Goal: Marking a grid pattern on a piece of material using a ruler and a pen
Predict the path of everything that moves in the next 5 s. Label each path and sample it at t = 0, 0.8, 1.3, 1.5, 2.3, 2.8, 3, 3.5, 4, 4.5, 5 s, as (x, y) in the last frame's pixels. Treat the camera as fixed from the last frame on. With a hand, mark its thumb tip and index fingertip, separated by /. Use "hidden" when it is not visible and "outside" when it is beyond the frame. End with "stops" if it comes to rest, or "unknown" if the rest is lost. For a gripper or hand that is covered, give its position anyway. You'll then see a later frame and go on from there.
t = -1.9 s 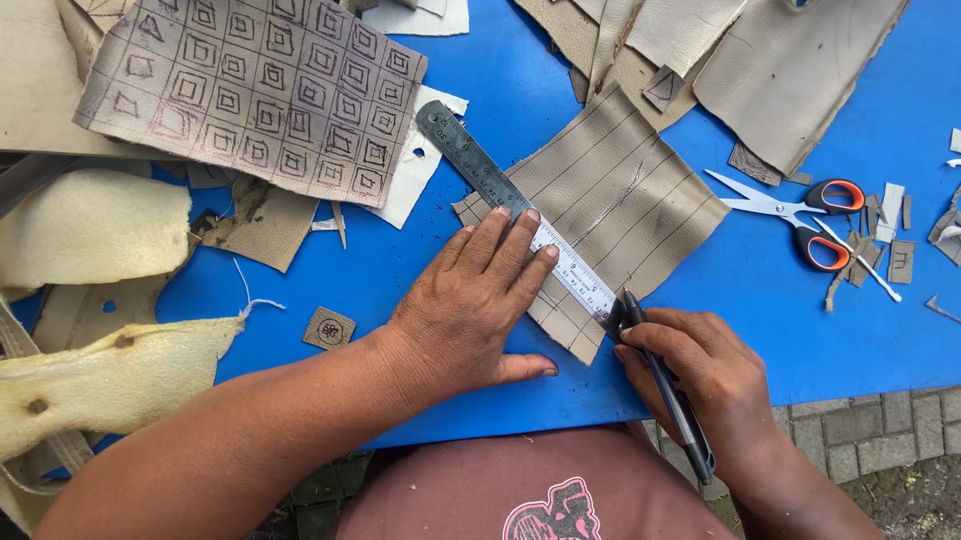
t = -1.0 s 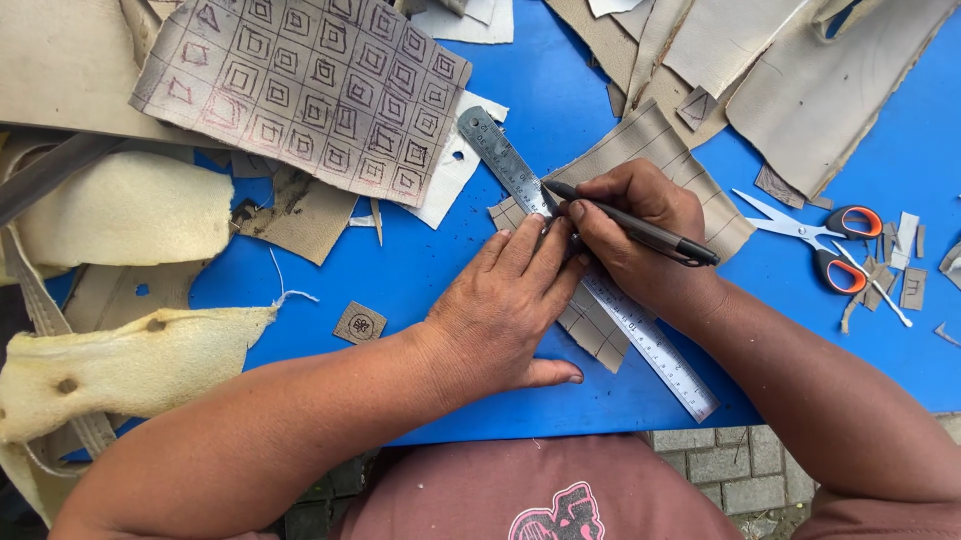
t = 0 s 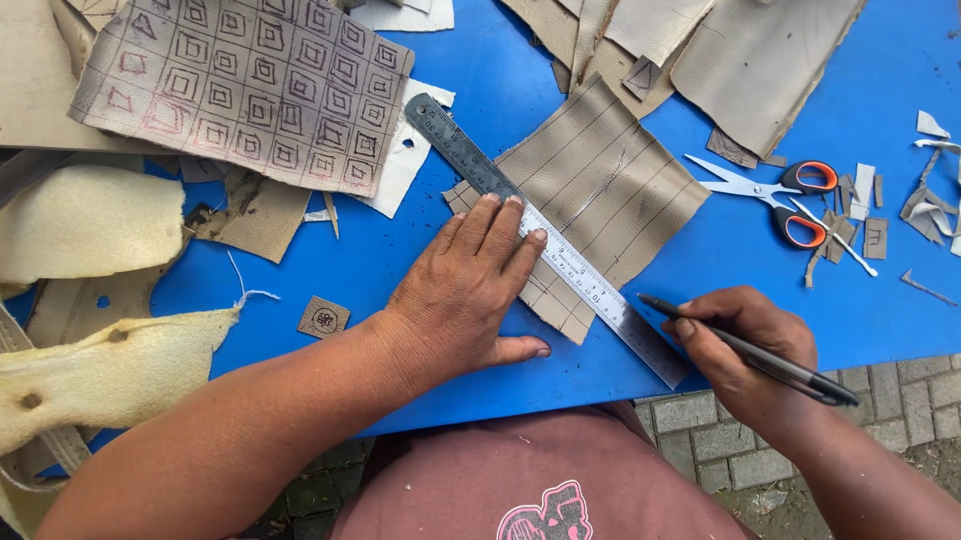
steel ruler: (547, 240) (569, 195) (510, 240) (513, 236) (510, 205) (510, 205) (510, 205) (503, 148) (480, 190) (469, 201) (478, 212)
black pen: (748, 351) (756, 324) (638, 378) (636, 376) (673, 215) (671, 184) (631, 239) (638, 240) (589, 288) (588, 294) (596, 289)
beige leather piece with plain grid lines: (583, 206) (583, 206) (583, 206) (583, 206) (533, 243) (534, 220) (528, 219) (524, 209) (532, 212) stops
left hand: (544, 356)/(540, 231) (466, 302)/(478, 319) (525, 398)/(544, 293) (524, 398)/(540, 296) (414, 184)/(438, 165) (418, 188)/(431, 172) (454, 214)/(454, 195) (515, 327)/(507, 244) (508, 319)/(501, 230) (495, 307)/(484, 232) (501, 311)/(490, 230)
right hand: (683, 325)/(686, 311) (673, 319)/(712, 282) (595, 342)/(615, 332) (597, 337)/(608, 329) (638, 201)/(650, 172) (625, 167)/(636, 147) (578, 207)/(599, 192) (580, 224)/(590, 199) (547, 254)/(555, 241) (539, 266)/(550, 250) (554, 255)/(557, 245)

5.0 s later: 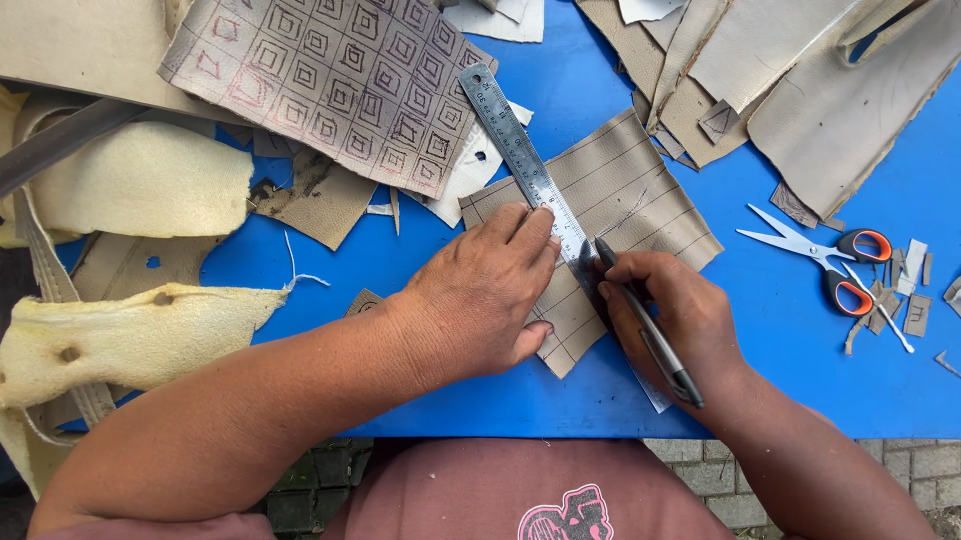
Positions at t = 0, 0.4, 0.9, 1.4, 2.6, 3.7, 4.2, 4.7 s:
steel ruler: (568, 237) (576, 235) (576, 239) (579, 237) (578, 239) (574, 243) (592, 265) (613, 225)
black pen: (649, 324) (686, 303) (678, 326) (658, 338) (709, 251) (677, 285) (683, 383) (765, 350)
left hand: (546, 330)/(549, 248) (570, 369)/(589, 246) (563, 369)/(591, 247) (561, 368)/(591, 246) (560, 369)/(592, 248) (559, 366)/(566, 227) (558, 367)/(574, 229) (555, 372)/(557, 246)
right hand: (609, 283)/(616, 275) (621, 280)/(639, 261) (609, 327)/(634, 279) (615, 331)/(629, 293) (632, 231)/(644, 217) (621, 263)/(628, 255) (618, 379)/(651, 341) (690, 334)/(717, 308)

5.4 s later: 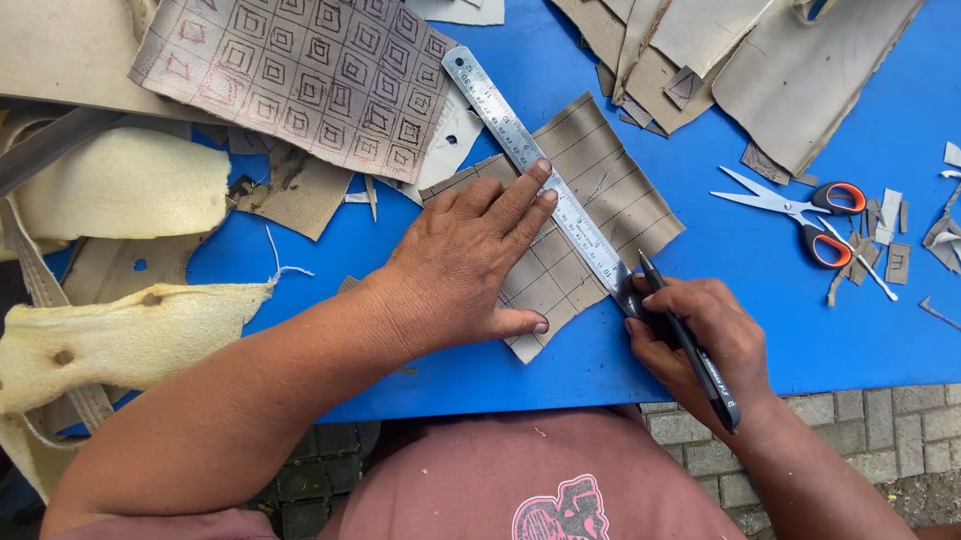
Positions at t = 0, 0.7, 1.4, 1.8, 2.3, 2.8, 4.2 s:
black pen: (688, 342) (683, 349) (690, 178) (620, 164) (648, 202) (748, 336) (684, 322)
left hand: (540, 333)/(552, 196) (561, 348)/(574, 229) (562, 357)/(577, 229) (561, 354)/(577, 228) (562, 355)/(575, 227) (557, 353)/(577, 230) (569, 372)/(569, 251)
right hand: (630, 324)/(650, 301) (623, 328)/(643, 308) (644, 158)/(647, 141) (575, 150)/(584, 146) (601, 188)/(608, 188) (693, 312)/(697, 307) (641, 298)/(655, 287)

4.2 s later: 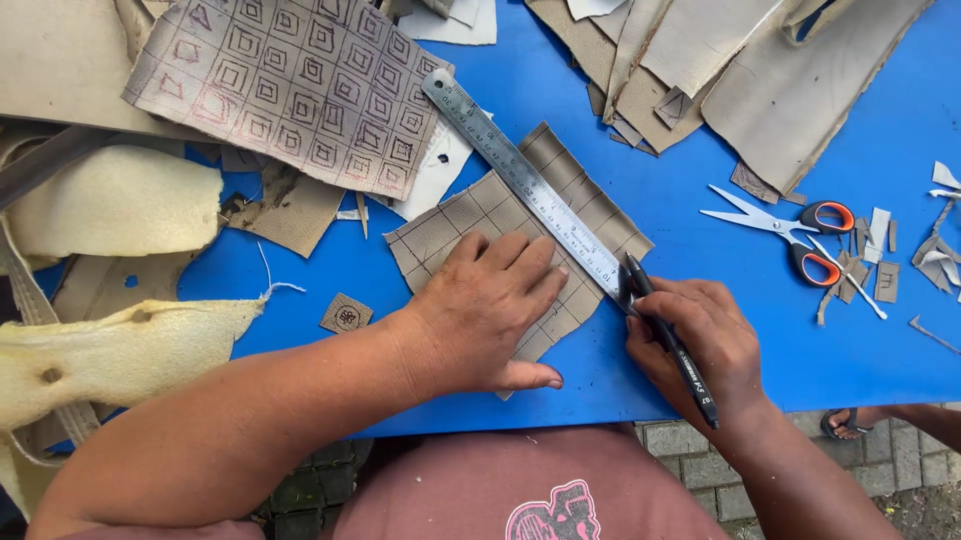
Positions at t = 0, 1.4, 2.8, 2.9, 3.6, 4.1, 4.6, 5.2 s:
steel ruler: (550, 210) (541, 215) (549, 227) (548, 225) (585, 193) (612, 149) (612, 141) (616, 150)
black pen: (671, 341) (651, 354) (648, 242) (688, 292) (694, 297) (644, 227) (703, 235) (694, 234)
beige leather piece with plain grid lines: (520, 255) (520, 255) (520, 255) (520, 255) (520, 291) (536, 299) (531, 304) (493, 283)
left hand: (557, 390)/(557, 269) (542, 372)/(557, 248) (542, 364)/(562, 248) (543, 365)/(562, 249) (530, 285)/(513, 221) (503, 240)/(524, 159) (518, 203)/(501, 235) (552, 353)/(565, 251)
right hand: (629, 316)/(643, 306) (619, 330)/(623, 312) (601, 230)/(611, 227) (640, 277)/(647, 274) (661, 293)/(669, 272) (604, 226)/(608, 198) (618, 274)/(629, 237) (667, 246)/(672, 209)

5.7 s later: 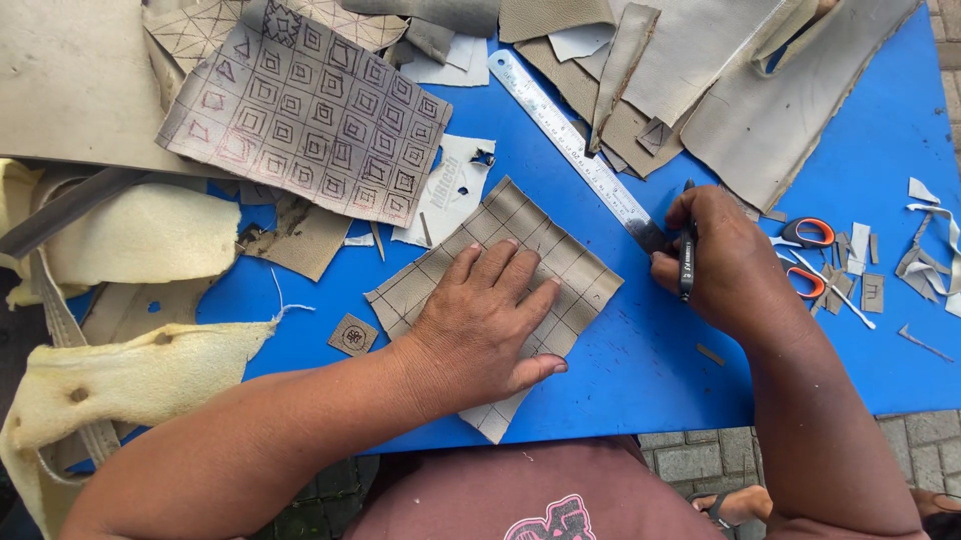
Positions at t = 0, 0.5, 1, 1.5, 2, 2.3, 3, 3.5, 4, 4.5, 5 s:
steel ruler: (601, 177) (591, 177) (597, 185) (537, 228) (538, 231) (538, 233) (535, 232) (534, 233) (534, 235) (535, 237) (539, 242)
black pen: (686, 243) (682, 233) (686, 237) (639, 298) (599, 303) (598, 306) (629, 308) (630, 309) (628, 310) (629, 309) (641, 276)
left hand: (562, 374)/(551, 283) (554, 366)/(552, 282) (548, 359)/(539, 282) (528, 334)/(509, 267) (530, 336)/(527, 243) (530, 334)/(534, 242) (530, 338)/(537, 242) (527, 340)/(534, 243) (528, 340)/(533, 243) (536, 348)/(563, 267) (543, 392)/(577, 274)
right hand: (655, 265)/(669, 223) (652, 243)/(674, 210) (656, 242)/(666, 217) (609, 298)/(608, 270) (606, 300)/(587, 281) (604, 300)/(584, 285) (597, 319)/(603, 284) (601, 320)/(604, 286) (600, 322)/(603, 288) (599, 321)/(605, 288) (602, 283)/(618, 253)

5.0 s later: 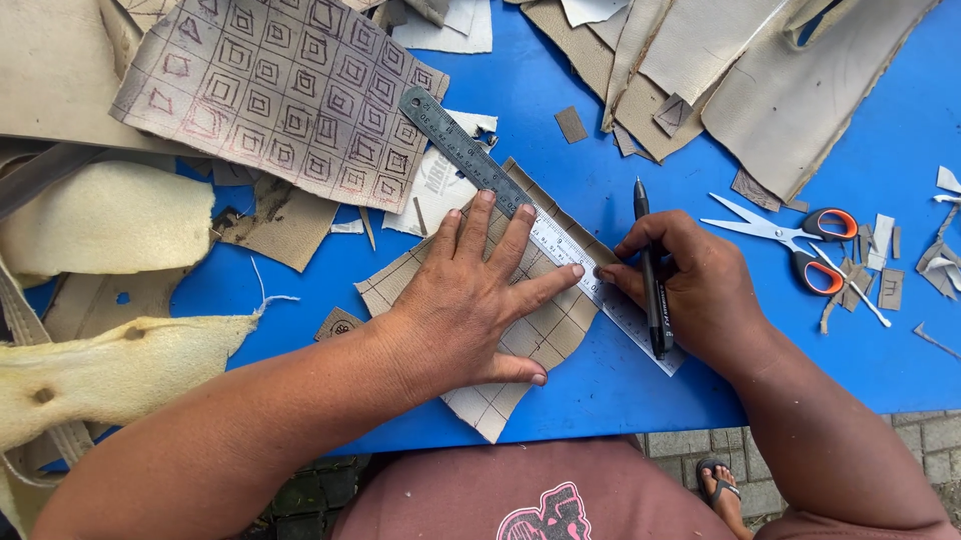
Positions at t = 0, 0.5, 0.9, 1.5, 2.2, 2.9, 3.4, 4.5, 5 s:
steel ruler: (542, 231) (541, 233) (540, 236) (537, 240) (540, 233) (623, 149) (596, 121) stops
black pen: (650, 270) (707, 267) (668, 178) (585, 201) (715, 334) (725, 225) (718, 160) (723, 238) (754, 180)
beige leather piece with plain grid lines: (490, 295) (490, 295) (490, 295) (490, 295) (490, 295) (512, 297) (560, 243) (581, 277) (574, 213)
left hand: (542, 389)/(582, 267) (548, 384)/(571, 267) (549, 381)/(572, 267) (548, 380)/(571, 267) (544, 382)/(569, 268) (499, 264)/(494, 160) (468, 259)/(490, 208) (514, 336)/(554, 179) (480, 204)/(499, 181)
right hand: (608, 275)/(627, 244) (661, 242)/(625, 237) (602, 178)/(604, 168) (540, 188)/(541, 179) (662, 310)/(663, 302) (688, 240)/(707, 196) (626, 173)/(644, 144) (629, 231)/(655, 217) (660, 176)/(673, 159)

